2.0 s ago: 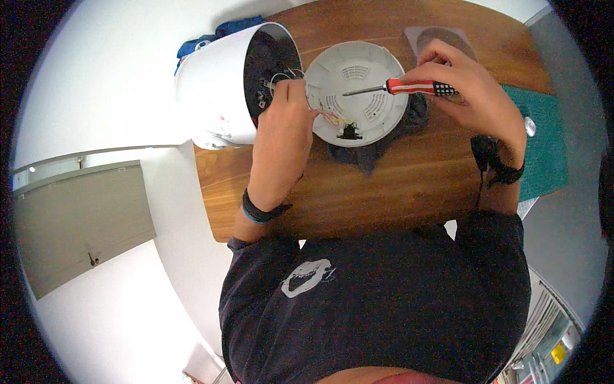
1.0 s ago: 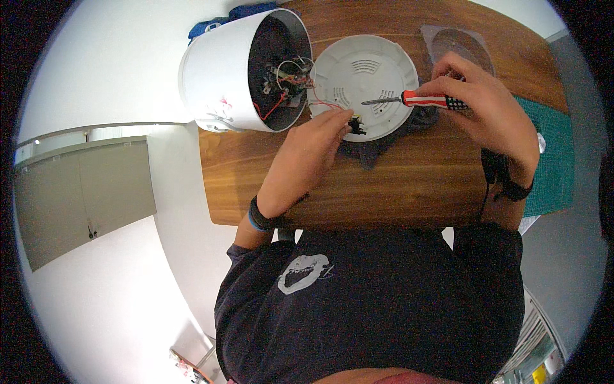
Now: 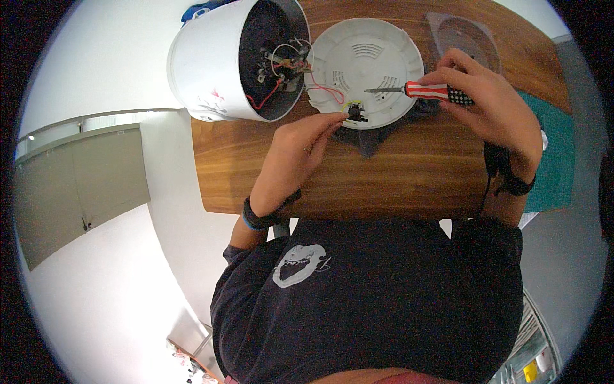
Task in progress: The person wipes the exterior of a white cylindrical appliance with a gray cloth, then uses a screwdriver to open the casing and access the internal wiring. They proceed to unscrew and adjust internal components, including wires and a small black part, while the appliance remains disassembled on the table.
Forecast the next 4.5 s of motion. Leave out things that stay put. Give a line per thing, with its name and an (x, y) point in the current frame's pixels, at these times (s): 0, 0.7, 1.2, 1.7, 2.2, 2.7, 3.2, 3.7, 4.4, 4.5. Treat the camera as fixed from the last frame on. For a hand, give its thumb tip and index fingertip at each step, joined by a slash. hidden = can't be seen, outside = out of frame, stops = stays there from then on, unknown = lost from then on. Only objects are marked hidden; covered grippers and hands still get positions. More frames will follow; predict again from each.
screwdriver with flag-pattern handle: (424, 90) (424, 92) (444, 46) (431, 82) (433, 72) stops
left hand: (332, 128)/(339, 114) (305, 106)/(309, 91) (329, 92)/(327, 79) (324, 84)/(318, 68) (326, 87)/(311, 75) (326, 88)/(310, 71) (319, 95)/(322, 81) (314, 103)/(323, 87) (311, 106)/(319, 92) (310, 106)/(319, 92)
right hand: (450, 103)/(425, 80) (444, 104)/(427, 82) (456, 66)/(437, 38) (429, 96)/(425, 62) (359, 95)/(347, 74) (335, 82)/(330, 73) (336, 91)/(334, 78) (340, 94)/(334, 78) (335, 93)/(329, 81) (335, 93)/(329, 81)

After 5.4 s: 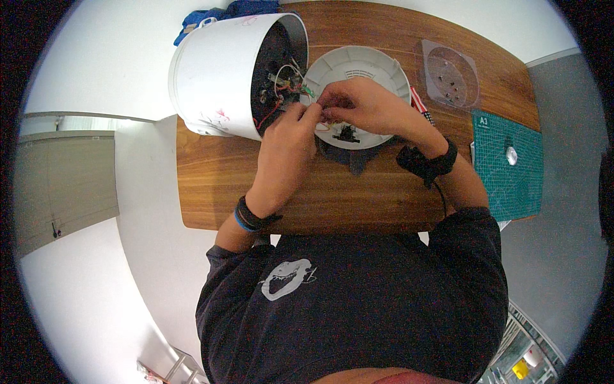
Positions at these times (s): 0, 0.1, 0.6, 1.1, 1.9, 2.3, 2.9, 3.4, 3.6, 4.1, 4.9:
white cylindrical appliance body: (238, 76) (238, 76) (238, 76) (238, 76) (251, 65) (252, 65) (251, 70) (251, 70) (250, 71) (258, 74) (262, 70)
round white vented base cover: (357, 95) (357, 95) (357, 95) (357, 95) (357, 95) (357, 95) (357, 95) (359, 99) (382, 95) (397, 76) (409, 60)
screwdriver with flag-pattern handle: (417, 100) (417, 100) (417, 100) (417, 100) (419, 96) (435, 76) (379, 80) (372, 94) (390, 77) (414, 65) (431, 77)
red wire: (269, 114) (269, 114) (269, 114) (269, 114) (257, 112) (252, 111) (266, 109) (266, 109) (248, 118) (245, 125) (242, 124)
left hand: (305, 127)/(314, 113) (306, 128)/(313, 115) (319, 129)/(317, 122) (325, 130)/(317, 125) (309, 112)/(302, 96) (310, 123)/(318, 102) (331, 149)/(330, 133) (329, 146)/(325, 125) (317, 131)/(311, 113) (310, 135)/(307, 121) (291, 125)/(302, 105)
right hand: (326, 113)/(322, 106) (326, 113)/(323, 106) (418, 52)/(422, 48) (447, 65)/(454, 65) (422, 118)/(424, 95) (436, 84)/(439, 68) (390, 98)/(377, 79) (392, 113)/(368, 96) (411, 103)/(389, 82) (423, 80)/(411, 58) (428, 77)/(430, 57)

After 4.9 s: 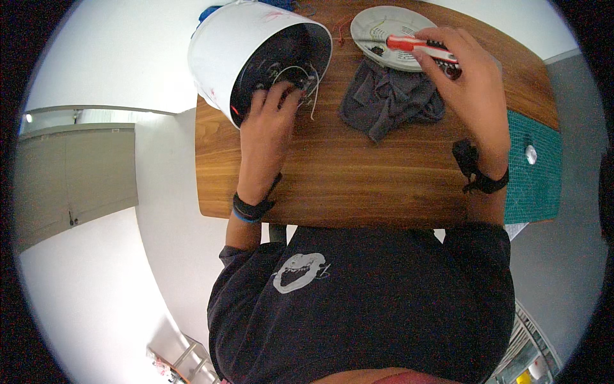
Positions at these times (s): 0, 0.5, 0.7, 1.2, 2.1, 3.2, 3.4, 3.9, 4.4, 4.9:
white cylindrical appliance body: (259, 60) (262, 58) (261, 56) (264, 54) (282, 40) (289, 41) (292, 38) (296, 36) (308, 43) (308, 24)
screwdriver with flag-pattern handle: (407, 44) (353, 74) (342, 66) (350, 58) (386, 42) (349, 27) (319, 11) (351, 4) (365, 35) (376, 58)
red wire: (236, 109) (239, 105) (239, 101) (242, 93) (222, 35) (214, 41) (219, 36) (219, 39) (242, 33) (286, 40)
left hand: (285, 110)/(295, 90) (273, 115)/(283, 82) (272, 111)/(281, 74) (273, 100)/(281, 71) (274, 56)/(278, 39) (272, 66)/(258, 56) (279, 63)/(266, 52) (282, 59)/(268, 52) (293, 70)/(289, 62) (295, 71)/(297, 65)
right hand: (419, 52)/(418, 32) (369, 81)/(365, 54) (358, 73)/(354, 46) (365, 70)/(363, 37) (398, 56)/(416, 26) (365, 46)/outside (339, 24)/outside (367, 22)/outside (372, 51)/(370, 23) (383, 73)/(388, 53)

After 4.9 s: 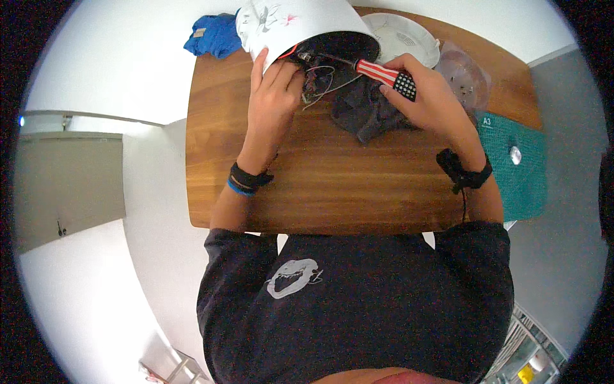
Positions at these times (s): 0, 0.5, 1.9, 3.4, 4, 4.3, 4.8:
screwdriver with flag-pattern handle: (373, 72) (368, 75) (365, 88) (365, 87) (353, 95) stops
red wire: (289, 52) (291, 42) (282, 50) (281, 50) (280, 50) (279, 51) (275, 52)
left hand: (295, 83)/(297, 77) (297, 70)/(303, 67) stops
right hand: (381, 87)/(386, 67) (376, 87)/(385, 71) (371, 101)/(379, 86) (370, 101)/(383, 87) (362, 122)/(357, 103) (360, 119)/(359, 91) (371, 119)/(357, 93)

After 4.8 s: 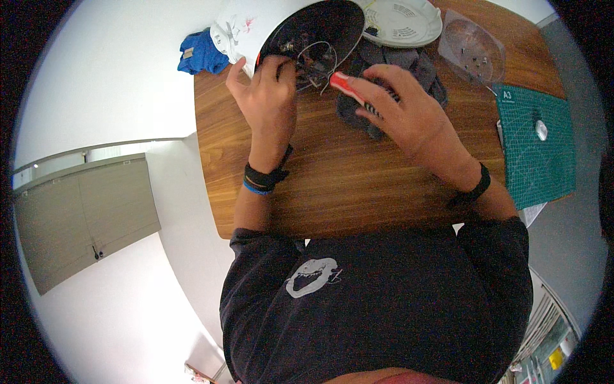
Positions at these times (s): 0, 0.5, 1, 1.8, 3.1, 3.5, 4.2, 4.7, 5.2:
screwdriver with flag-pattern handle: (347, 86) (344, 82) (343, 83) (343, 84) (344, 89) (344, 84) (344, 89) (351, 97) (374, 112)
red wire: (258, 59) (258, 62) hidden hidden hidden hidden hidden (252, 69) (257, 74)
left hand: (285, 68)/(288, 65) (287, 69)/(289, 65) (287, 69)/(289, 65) (291, 66)/(288, 66) (286, 66)/(285, 68) (289, 66)/(286, 65) (290, 69)/(289, 70) (298, 74)/(296, 74) (302, 105)/(307, 99)
right hand: (371, 113)/(348, 88) (368, 111)/(352, 81) (366, 121)/(353, 104) (369, 102)/(342, 81) (358, 124)/(337, 97) (372, 103)/(346, 89) (366, 121)/(344, 104) (367, 130)/(354, 115) (395, 133)/(386, 120)

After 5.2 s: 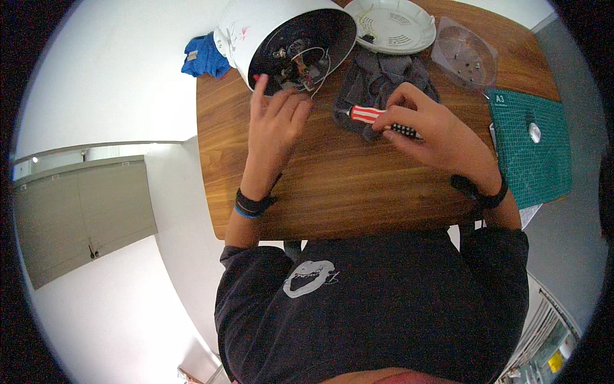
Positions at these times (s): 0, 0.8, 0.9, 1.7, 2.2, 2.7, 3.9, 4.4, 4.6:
screwdriver with flag-pattern handle: (369, 116) (370, 128) (371, 130) (394, 135) stops
red wire: (258, 79) (283, 113) (284, 113) (301, 109) (308, 97) hidden (369, 111) (369, 60) (369, 60)
left hand: (301, 109)/(306, 103) (313, 138)/(309, 133) (315, 139)/(310, 133) (328, 141)/(332, 132) (338, 134)/(340, 129) (340, 127)/(352, 117) (349, 176)/(368, 163) (314, 103)/(306, 85) (322, 110)/(304, 79)
right hand: (389, 136)/(380, 123) (387, 141)/(373, 121) (383, 140)/(370, 121) (347, 143)/(347, 130) (364, 123)/(365, 113) (453, 56)/(454, 47) (360, 123)/(353, 109) (390, 67)/(387, 36) (392, 126)/(385, 106)

